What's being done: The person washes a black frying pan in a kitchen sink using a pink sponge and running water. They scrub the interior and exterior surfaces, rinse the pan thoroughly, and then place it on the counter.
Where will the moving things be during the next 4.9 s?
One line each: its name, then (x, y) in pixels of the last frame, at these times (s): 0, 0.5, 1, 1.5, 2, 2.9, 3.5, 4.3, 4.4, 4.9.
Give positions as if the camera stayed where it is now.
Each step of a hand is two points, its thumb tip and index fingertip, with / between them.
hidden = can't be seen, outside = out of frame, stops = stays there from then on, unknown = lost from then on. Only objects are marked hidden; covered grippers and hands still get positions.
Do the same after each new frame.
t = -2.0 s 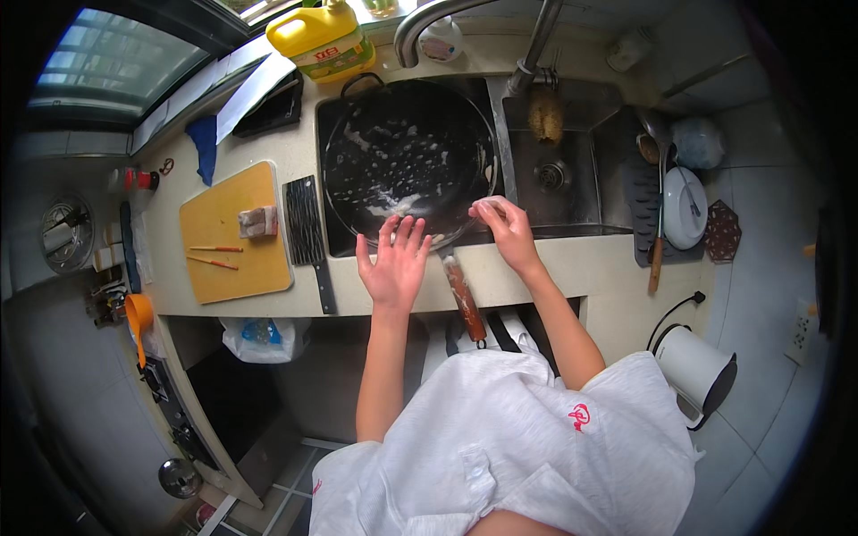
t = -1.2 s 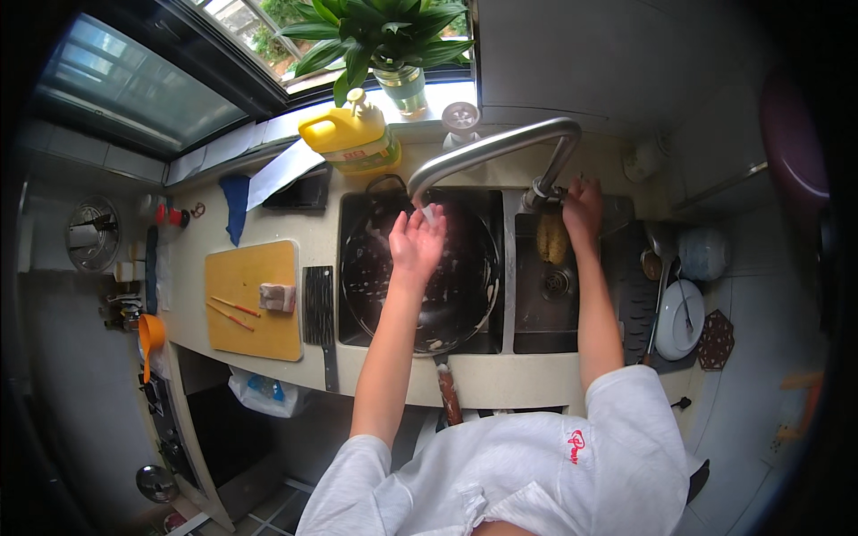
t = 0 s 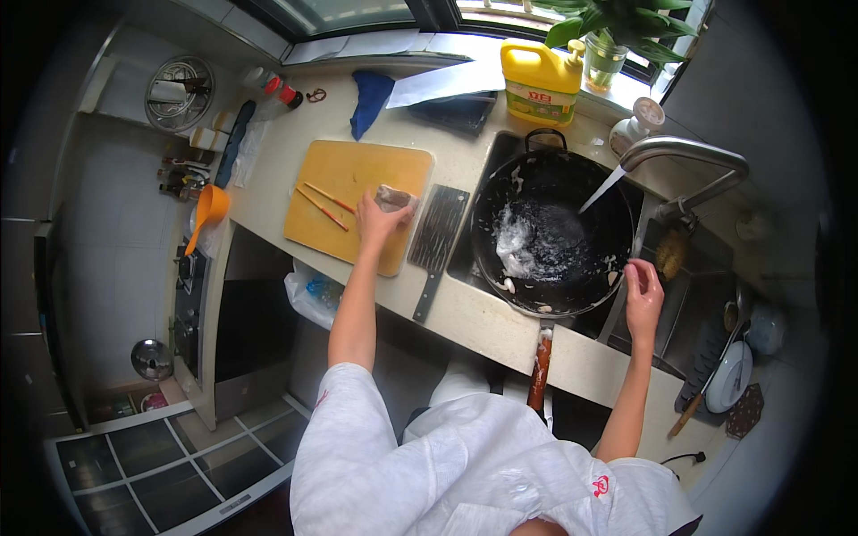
pink sponge with dark scouring side: (393, 201) (433, 193) (585, 204) (596, 215) (587, 204) (580, 221) (596, 208) (603, 200) (602, 201) (595, 206)
left hand: (409, 208)/(371, 190) (450, 208)/(427, 177) (580, 219)/(575, 181) (584, 225)/(589, 192) (580, 208)/(574, 190) (547, 209)/(551, 191) (571, 228)/(579, 196) (579, 215)/(590, 185) (577, 213)/(587, 188) (571, 208)/(580, 200)
right hand: (630, 268)/(629, 265) (625, 428)/(620, 424) (609, 474)/(603, 470) (598, 478)/(592, 474) (605, 465)/(599, 462) (561, 242)/(583, 213) (582, 233)/(597, 202) (594, 227)/(610, 196) (595, 227)/(608, 197) (597, 221)/(597, 208)

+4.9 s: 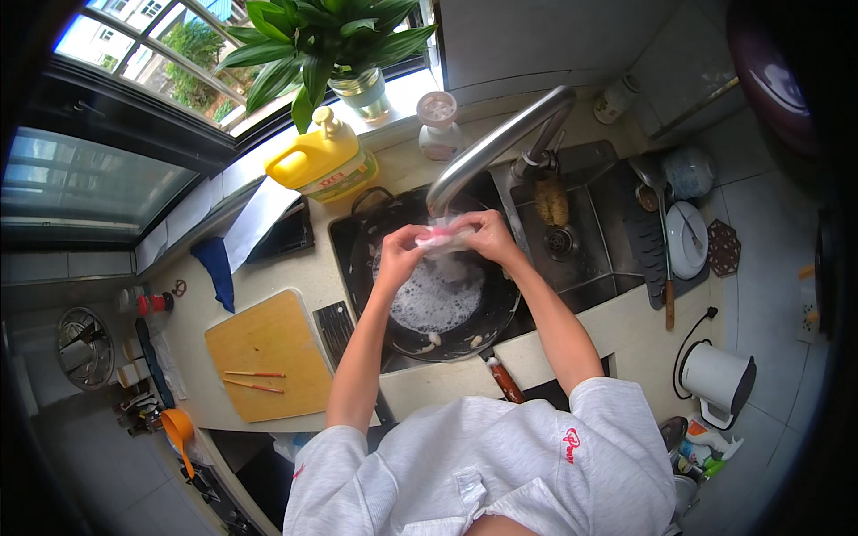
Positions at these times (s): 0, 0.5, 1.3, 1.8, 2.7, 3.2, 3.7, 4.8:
pink sponge with dark scouring side: (444, 239) (443, 233) (444, 237) (442, 243) (439, 232) (429, 229) (441, 243) (447, 250)
left hand: (428, 248)/(431, 233) (437, 254)/(432, 221) (432, 236)/(434, 234) (439, 256)/(436, 238) (442, 242)/(430, 225) (436, 237)/(442, 229) (423, 230)/(445, 246) (433, 241)/(453, 257)
right hand: (459, 240)/(450, 228) (447, 251)/(443, 215) (448, 224)/(443, 216) (440, 252)/(440, 232) (441, 251)/(444, 219) (457, 261)/(461, 233) (427, 245)/(430, 244) (433, 240)/(435, 244)

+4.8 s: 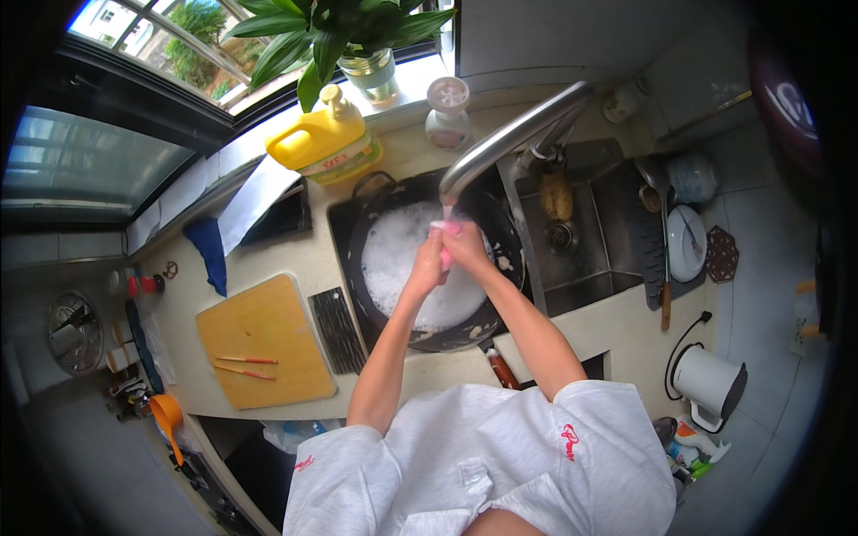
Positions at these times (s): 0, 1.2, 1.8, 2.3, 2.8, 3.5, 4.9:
pink sponge with dark scouring side: (448, 239) (453, 238) (440, 232) (439, 238) (436, 219) (436, 221) (428, 244)
left hand: (435, 229)/(454, 246) (438, 220)/(444, 228) (432, 231)/(441, 227) (417, 225)/(437, 231) (428, 222)/(433, 217) (435, 217)/(446, 222) (437, 234)/(433, 233)
right hand: (434, 228)/(435, 232) (450, 221)/(448, 228) (430, 229)/(433, 230) (445, 214)/(440, 226) (439, 230)/(443, 215) (436, 226)/(440, 228) (492, 290)/(508, 283)

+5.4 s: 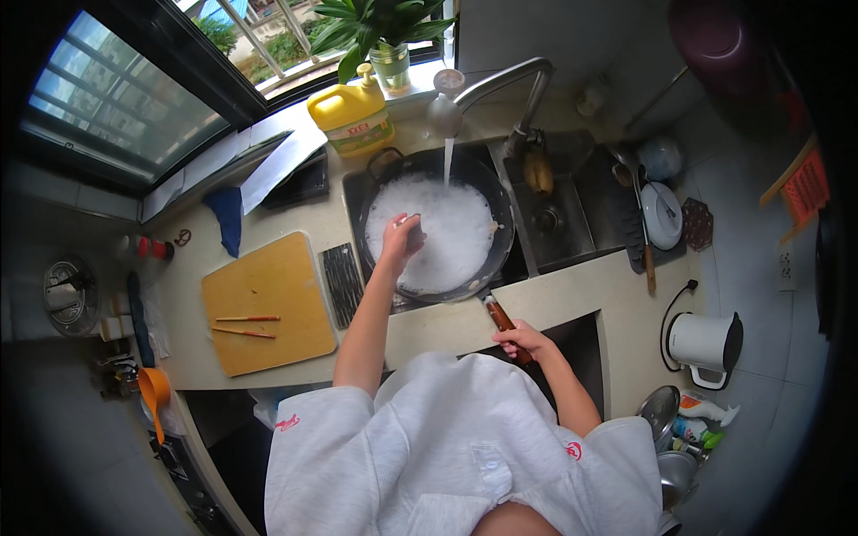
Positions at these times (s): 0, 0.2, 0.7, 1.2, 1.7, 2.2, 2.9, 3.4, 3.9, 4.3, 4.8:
black frying pan with wooden handle: (437, 225) (436, 227) (437, 224) (436, 228) (437, 224) (440, 222) (453, 224) (453, 223) (454, 214) (459, 212) (448, 225)
pink sponge with dark scouring side: (413, 232) (409, 243) (409, 260) (410, 269) (382, 273) (351, 290) (355, 295) (389, 296) (438, 287) (373, 304) (393, 317)
left hand: (417, 217)/(407, 213) (412, 228)/(404, 225) (412, 246)/(406, 242) (415, 262)/(405, 252) (386, 263)/(374, 256) (352, 282)/(343, 276) (354, 286)/(349, 282) (390, 286)/(389, 281) (442, 282)/(442, 271) (370, 299)/(374, 283) (389, 306)/(392, 295)
right hand: (494, 337)/(503, 337) (494, 343)/(501, 338) (499, 342)/(505, 335) (499, 347)/(504, 339) (499, 339)/(506, 334) (509, 335)/(515, 328) (531, 320)/(534, 310) (539, 319)/(541, 307) (549, 328)/(552, 312) (523, 343)/(527, 332) (487, 356)/(491, 347)

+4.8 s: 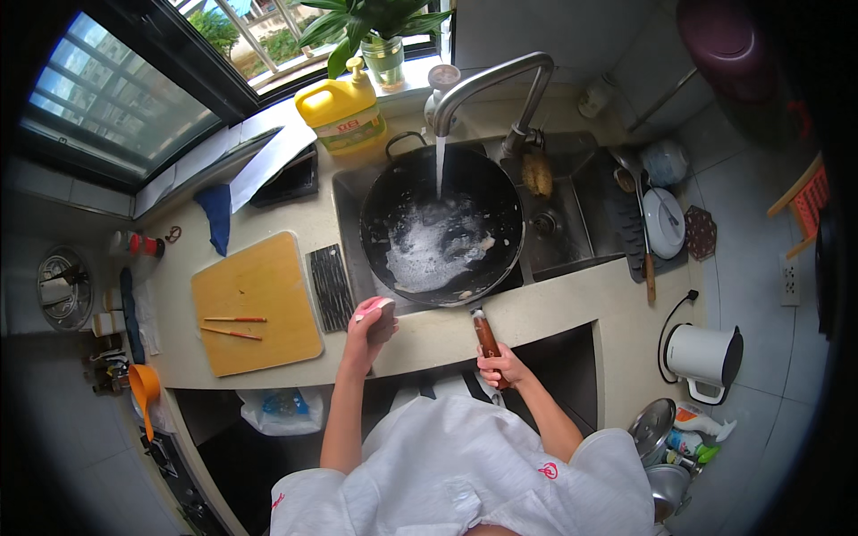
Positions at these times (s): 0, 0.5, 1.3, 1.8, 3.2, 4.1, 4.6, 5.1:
pink sponge with dark scouring side: (381, 320) (371, 340) (428, 172) (434, 189) (434, 199) (444, 191) stops
left hand: (377, 310)/(381, 297) (367, 336)/(370, 320) (416, 167)/(426, 165) (419, 184)/(431, 177) (417, 188)/(427, 195) (437, 197)/(433, 191) (443, 204)/(424, 187) (446, 211)/(430, 188)
right hand: (478, 364)/(483, 354) (468, 351)/(492, 358) (434, 171)/(425, 161) (435, 191)/(428, 174) (434, 178)/(429, 186) (444, 191)/(441, 187) (552, 138)/(556, 132) (507, 174)/(506, 150)

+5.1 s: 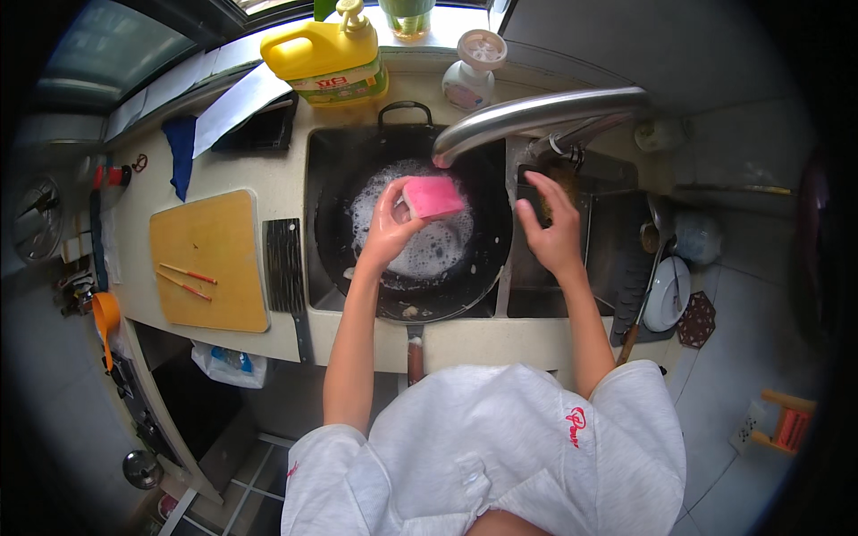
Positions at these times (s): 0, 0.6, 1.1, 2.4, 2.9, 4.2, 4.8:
pink sponge with dark scouring side: (433, 198) (442, 234) (423, 275) (384, 138) (422, 291) (492, 200) (509, 226)
left hand: (432, 220)/(422, 181) (374, 290)/(363, 277) (437, 374)/(429, 371) (437, 384)/(430, 380) stops
right hand: (523, 199)/(533, 166) (436, 230)/(434, 217) (424, 292)/(417, 269) (394, 151)/(388, 138) (429, 295)/(423, 294) (504, 208)/(502, 201) (513, 229)/(510, 205)

